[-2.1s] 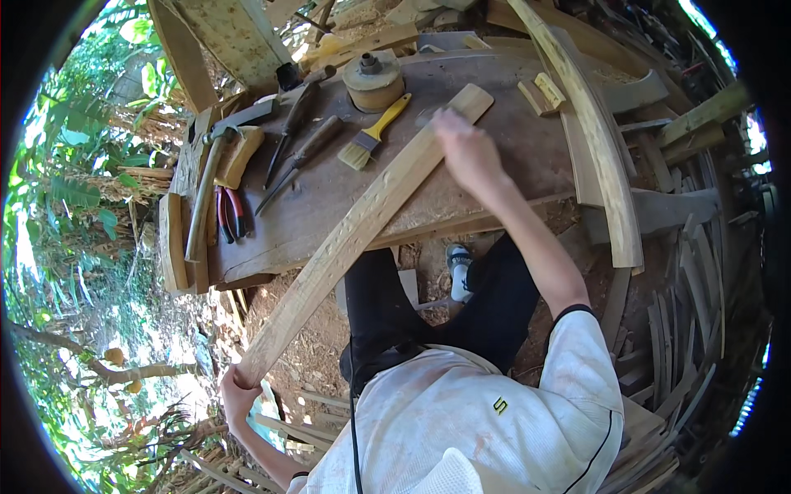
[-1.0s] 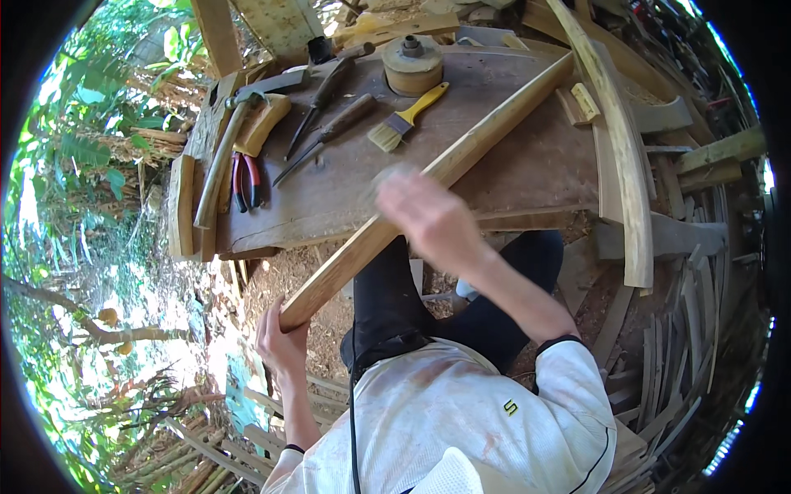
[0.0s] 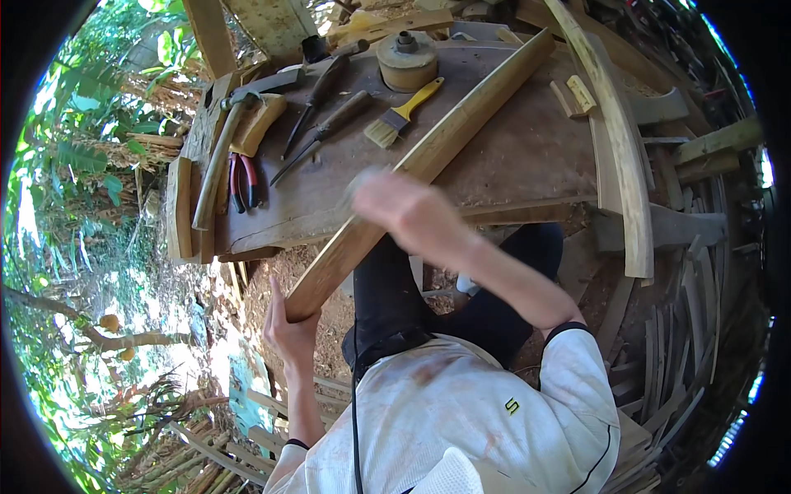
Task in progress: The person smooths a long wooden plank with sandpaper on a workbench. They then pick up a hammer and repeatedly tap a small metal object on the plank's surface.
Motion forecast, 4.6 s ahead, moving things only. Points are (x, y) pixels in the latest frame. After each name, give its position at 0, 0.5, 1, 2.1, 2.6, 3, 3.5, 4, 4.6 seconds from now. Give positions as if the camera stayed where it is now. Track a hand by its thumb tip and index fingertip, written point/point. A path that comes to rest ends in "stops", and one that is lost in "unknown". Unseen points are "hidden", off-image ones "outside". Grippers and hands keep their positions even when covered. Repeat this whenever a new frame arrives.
long wooden plank: (420, 168) (402, 193) (373, 214) (400, 174) (406, 179) (392, 187) (394, 183) (388, 182) (384, 181)
round sandpaper disc: (366, 191) (451, 113) (445, 119) (327, 272) (360, 238) (499, 76) (548, 124) (554, 123) (554, 123)
left hand: (310, 309)/(270, 276) (269, 331)/(235, 307) (235, 354)/(207, 337) (318, 333)/(289, 303) (305, 339)/(283, 306) (279, 346)/(260, 310) (268, 320)/(246, 286) (274, 273)/(247, 251) (364, 131)/(343, 104)
right hand: (385, 209)/(369, 198) (463, 131)/(449, 122) (469, 131)/(452, 123) (350, 291)/(332, 272) (383, 246)/(364, 230) (504, 87)/(499, 78) (531, 123)/(544, 101) (544, 128)/(541, 107) (532, 125)/(532, 110)

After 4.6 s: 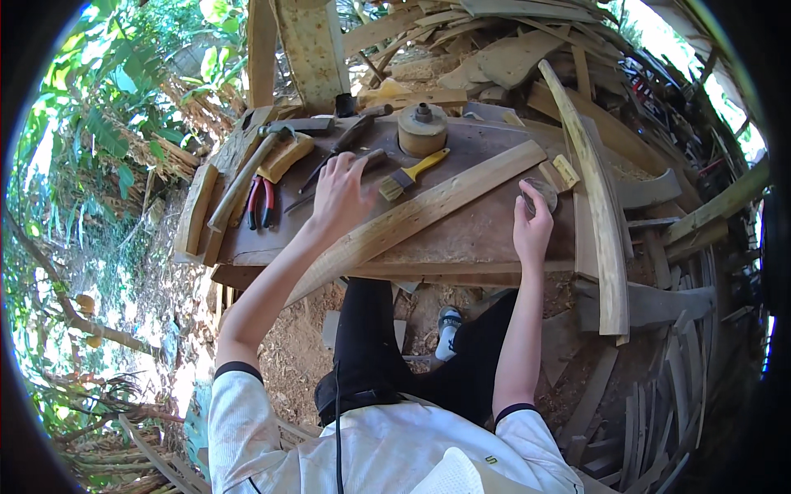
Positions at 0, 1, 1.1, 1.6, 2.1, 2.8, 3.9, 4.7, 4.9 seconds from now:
claw hammer with wooden handle: (245, 174) (245, 174) (245, 174) (245, 174) (245, 174) (262, 147) (498, 225) stops
small metal nail: hidden hidden hidden hidden hidden hidden hidden (373, 161) (402, 196)
left hand: (375, 185)/(362, 158) (386, 167)/(377, 147) (387, 166)/(378, 145) (352, 141)/(350, 132) (325, 135)/(308, 125) (273, 157)/(254, 167) (327, 167)/(327, 162) (372, 162)/(370, 155) (395, 200)/(398, 195)
right hand: (520, 197)/(521, 184) (519, 198)/(523, 186) (520, 197)/(524, 185) (516, 196)/(520, 182) (516, 196)/(520, 182) (512, 194)/(513, 182) (515, 194)/(503, 200) stops

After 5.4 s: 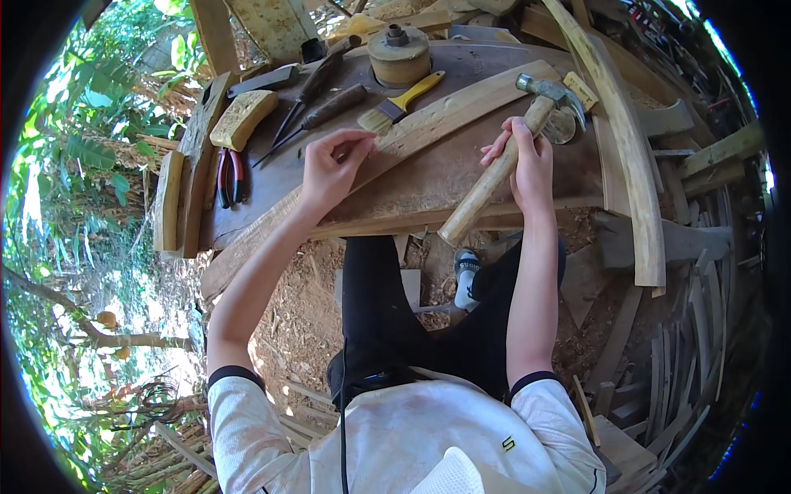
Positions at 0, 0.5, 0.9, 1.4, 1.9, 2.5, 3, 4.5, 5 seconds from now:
small metal nail: (374, 137) (388, 150) (373, 147) (362, 118) (391, 114) (424, 111) (433, 99) (438, 116) (438, 125)
left hand: (371, 142)/(375, 136) (384, 158)/(383, 142) (371, 154)/(362, 145) (364, 119)/(362, 117) (408, 121)/(416, 107) (416, 117)/(425, 107) (421, 103)/(429, 96) (431, 119)/(436, 110) (430, 124)/(436, 85)

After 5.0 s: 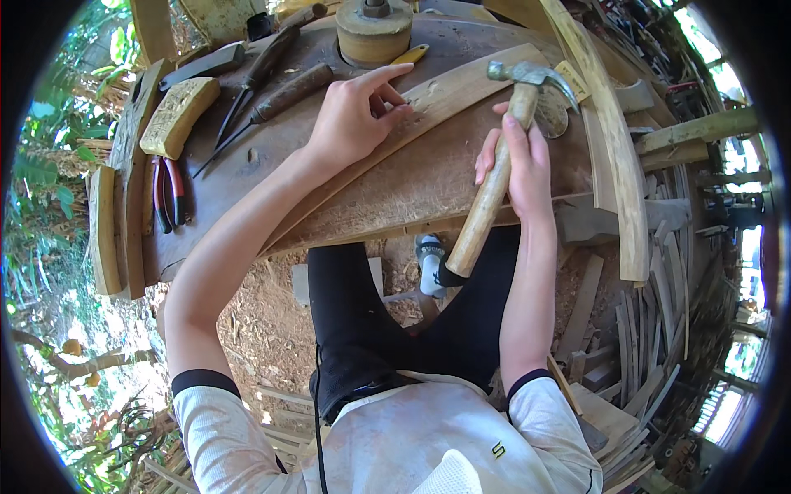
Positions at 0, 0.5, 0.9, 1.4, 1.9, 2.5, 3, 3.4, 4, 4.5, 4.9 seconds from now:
claw hammer with wooden handle: (501, 169) (464, 186) (459, 182) (453, 185) (456, 184) (460, 167) (458, 166) (458, 166) (457, 166) (463, 174) (462, 189)
small metal nail: (414, 111) (411, 108) (409, 107) (408, 108) (407, 108) (407, 106) (401, 98) (403, 101) stops
left hand: (404, 110)/(413, 63) (405, 111)/(412, 51) (409, 110)/(411, 50) (403, 112)/(410, 54) (403, 110)/(408, 56) (397, 109)/(397, 101) (396, 102)/(393, 96) (397, 103)/(397, 96) (397, 105)/(398, 95) (402, 111)/(409, 65) (401, 110)/(404, 58)
right hand: (511, 117)/(490, 110) (441, 134)/(428, 132) (434, 133)/(419, 123) (432, 128)/(421, 138) (441, 123)/(428, 137) (451, 109)/(441, 126) (449, 110)/(441, 128) (448, 110)/(438, 126) (446, 112)/(438, 123) (455, 120)/(439, 129) (448, 132)/(431, 143)

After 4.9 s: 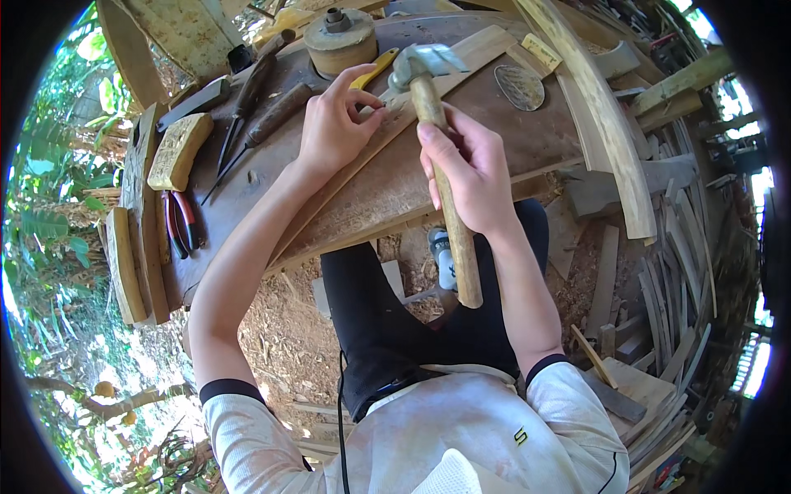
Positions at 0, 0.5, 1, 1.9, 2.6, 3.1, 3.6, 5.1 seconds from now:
left hand: (382, 113)/(375, 64) (382, 113)/(375, 67) (385, 112)/(376, 68) (372, 99)/(371, 91) (378, 108)/(377, 101) (380, 109)/(381, 73) (380, 110)/(379, 66) (381, 110)/(381, 101)
right hand: (419, 123)/(409, 137) (413, 126)/(401, 129) (412, 124)/(401, 132) (419, 120)/(407, 116) (419, 120)/(407, 116) (418, 121)/(407, 117) (413, 124)/(398, 124) (423, 120)/(410, 120)

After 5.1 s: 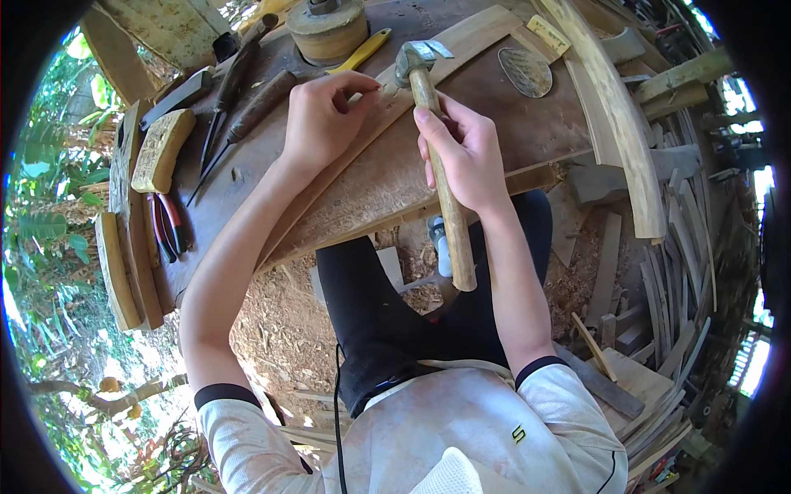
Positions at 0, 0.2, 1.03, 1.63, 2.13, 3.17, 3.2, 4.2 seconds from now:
claw hammer with wooden handle: (441, 159) (439, 161) (438, 161) (439, 163) (432, 171) (455, 148) (459, 144) (454, 149)
left hand: (372, 96)/(373, 86) (368, 90)/(366, 82) (370, 93)/(370, 83) (371, 95)/(374, 57) (372, 97)/(369, 46) (374, 97)/(375, 63) (375, 97)/(378, 68) (372, 94)/(375, 84)
right hand: (419, 108)/(405, 107) (412, 113)/(402, 106) (411, 116)/(401, 106) (412, 117)/(400, 108) (401, 123)/(387, 108) (435, 94)/(414, 98) (443, 88)/(422, 93) (429, 99)/(414, 93)

